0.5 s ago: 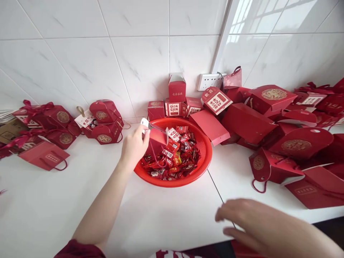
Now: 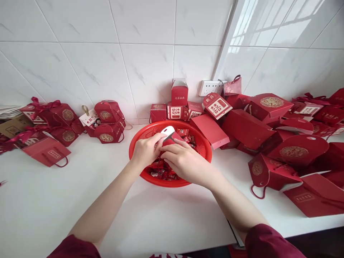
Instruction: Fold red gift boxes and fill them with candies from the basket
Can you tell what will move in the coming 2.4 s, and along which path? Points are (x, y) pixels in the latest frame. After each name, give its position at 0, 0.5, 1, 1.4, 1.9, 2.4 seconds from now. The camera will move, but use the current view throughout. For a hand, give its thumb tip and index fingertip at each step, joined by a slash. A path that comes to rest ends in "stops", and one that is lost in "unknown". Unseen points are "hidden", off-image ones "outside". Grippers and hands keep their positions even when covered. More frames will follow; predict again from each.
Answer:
small red gift box with white interior: (170, 140) (177, 149) (176, 151) (175, 144) (168, 138) (172, 145)
left hand: (162, 139)/(165, 137) (165, 147)/(168, 143) (170, 150)/(175, 146) (163, 145)/(162, 147) (158, 139)/(151, 151) (156, 145)/(149, 151)
right hand: (170, 157)/(167, 163) (190, 144)/(186, 146) (184, 142)/(187, 148) (189, 137)/(191, 146) (181, 138)/(186, 146) (173, 161)/(169, 157)

